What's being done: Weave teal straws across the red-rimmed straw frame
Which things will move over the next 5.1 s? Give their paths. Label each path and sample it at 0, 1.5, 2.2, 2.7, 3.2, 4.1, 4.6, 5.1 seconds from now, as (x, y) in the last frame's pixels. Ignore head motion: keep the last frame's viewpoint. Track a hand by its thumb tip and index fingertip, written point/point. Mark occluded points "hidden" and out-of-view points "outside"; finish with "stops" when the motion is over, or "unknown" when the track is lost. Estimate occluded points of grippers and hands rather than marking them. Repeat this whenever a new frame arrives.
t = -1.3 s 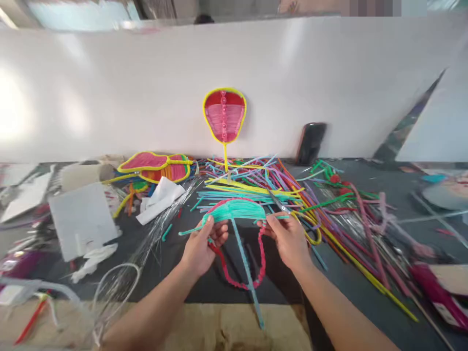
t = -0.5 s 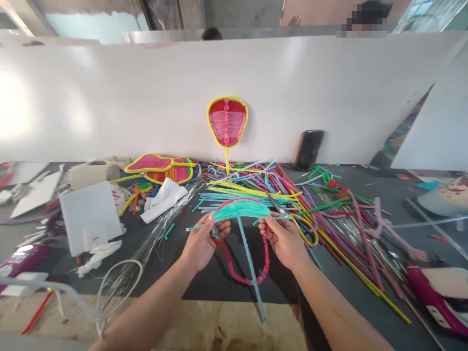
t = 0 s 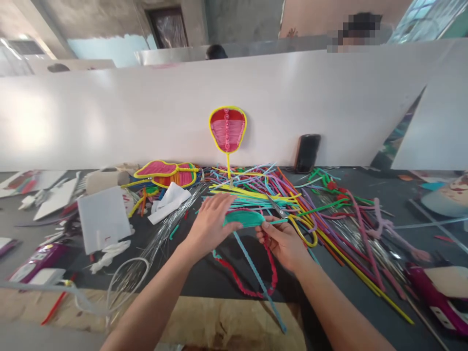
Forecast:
left hand: (240, 224)/(237, 199) (248, 235)/(246, 227) (247, 234)/(243, 233) (250, 235)/(245, 237) (251, 235)/(252, 239) (248, 231)/(243, 235) stops
right hand: (263, 224)/(262, 221) (258, 222)/(259, 226) (257, 225)/(257, 226) (257, 224)/(259, 227) (256, 226)/(254, 218) (252, 231)/(250, 235) (252, 237)/(249, 225) (256, 232)/(250, 226)

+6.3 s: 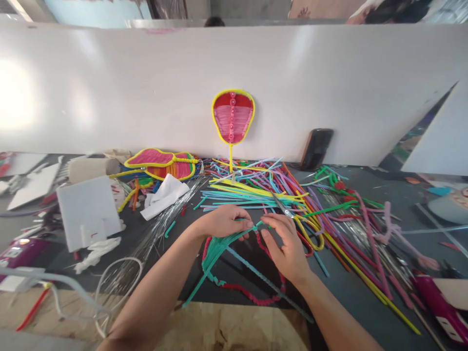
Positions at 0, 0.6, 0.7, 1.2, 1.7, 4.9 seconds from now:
left hand: (256, 224)/(251, 232) (256, 230)/(249, 234) (255, 230)/(247, 235) (257, 233)/(251, 237) (259, 238)/(260, 239) unknown
right hand: (267, 231)/(261, 220) (259, 245)/(255, 243) (255, 251)/(249, 245) (260, 237)/(254, 241) (263, 239)/(256, 249) unknown

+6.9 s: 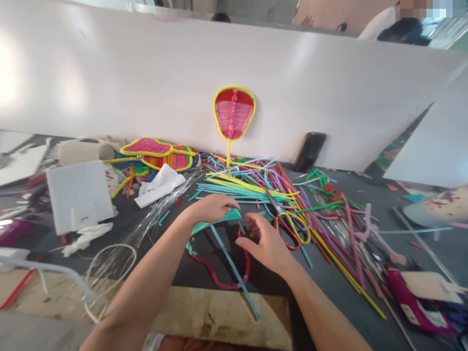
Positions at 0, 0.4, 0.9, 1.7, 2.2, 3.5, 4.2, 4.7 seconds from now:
red-rimmed straw fan frame with teal weave: (221, 244) (219, 250) (219, 255) (225, 252) (224, 248) (249, 208) (236, 228) (230, 225)
left hand: (230, 210)/(240, 211) (236, 216)/(239, 217) (237, 223)/(242, 224) (239, 225)/(241, 220) (240, 220)/(242, 219) unknown
right hand: (241, 235)/(243, 218) (244, 227)/(240, 222) (245, 224)/(244, 228) (246, 224)/(246, 227) (251, 221)/(250, 218) (282, 205)/(281, 206) (256, 218)/(259, 202) (262, 215)/(260, 200)

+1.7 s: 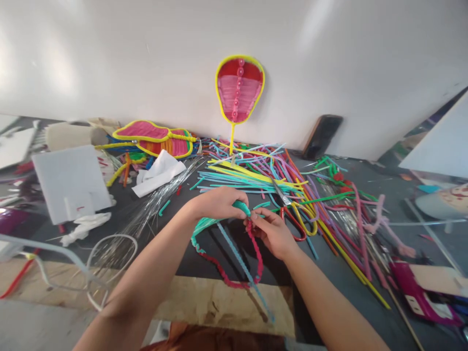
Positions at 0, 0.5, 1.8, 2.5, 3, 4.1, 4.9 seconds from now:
red-rimmed straw fan frame with teal weave: (227, 241) (226, 237) (253, 198) (239, 218) (233, 214) (234, 222) (231, 220)
right hand: (252, 216)/(251, 218) (257, 213)/(255, 210) (292, 196)/(289, 197) (262, 210)/(266, 193) (269, 207)/(267, 190) (267, 214)/(258, 205) (273, 212)/(263, 205)

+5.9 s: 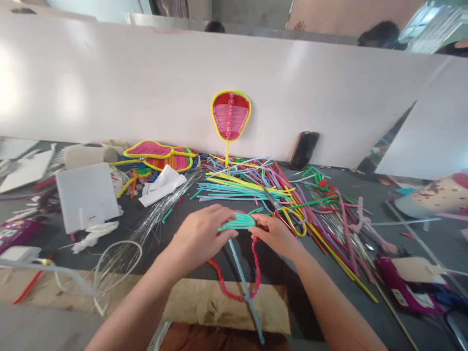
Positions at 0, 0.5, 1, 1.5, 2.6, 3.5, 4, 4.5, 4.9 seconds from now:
red-rimmed straw fan frame with teal weave: (233, 250) (231, 252) (232, 251) (232, 252) (230, 254) (234, 251) (253, 208) (247, 215) (246, 216)
left hand: (235, 233)/(233, 226) (238, 229)/(244, 212) (242, 225)/(248, 213) (242, 225)/(247, 217) (243, 226)/(246, 223) (245, 226)/(249, 214) (221, 198)/(207, 188) (250, 240)/(252, 232) (246, 245)/(248, 240)
right hand: (251, 228)/(244, 219) (252, 231)/(244, 220) (258, 227)/(254, 231) (258, 225)/(255, 229) (255, 229)/(247, 228) (254, 224)/(253, 229) (282, 207)/(283, 208) (278, 209)/(278, 212) (277, 212)/(275, 215)

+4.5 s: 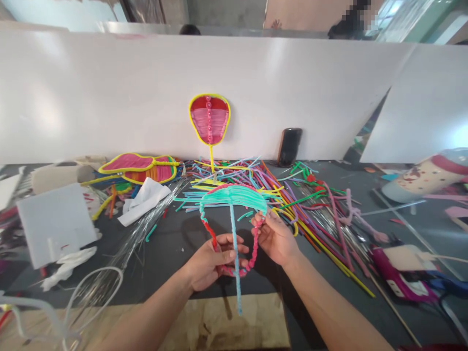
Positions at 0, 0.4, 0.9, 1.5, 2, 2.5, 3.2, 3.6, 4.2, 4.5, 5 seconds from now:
red-rimmed straw fan frame with teal weave: (233, 225) (231, 227) (227, 224) (236, 215) (234, 212) (231, 209) (233, 212) (238, 212) (227, 208) (235, 202) (229, 207)
left hand: (237, 254)/(240, 243) (233, 260)/(235, 254) (237, 258)/(233, 247) (239, 256)/(241, 243) (240, 251)/(238, 244) (237, 246)/(236, 239) (239, 249)/(237, 242) (241, 251)/(239, 244) (236, 245)/(234, 238) (218, 224)/(219, 223) (232, 247)/(229, 234)
right hand: (264, 216)/(265, 218) (263, 220)/(263, 222) (252, 221)/(247, 221) (255, 217)/(255, 215) (258, 213)/(253, 213) (252, 219)/(246, 217) (255, 215)/(252, 213) (261, 213)/(260, 214) (243, 229)/(242, 231) (247, 224)/(248, 229) (242, 230)/(241, 232)

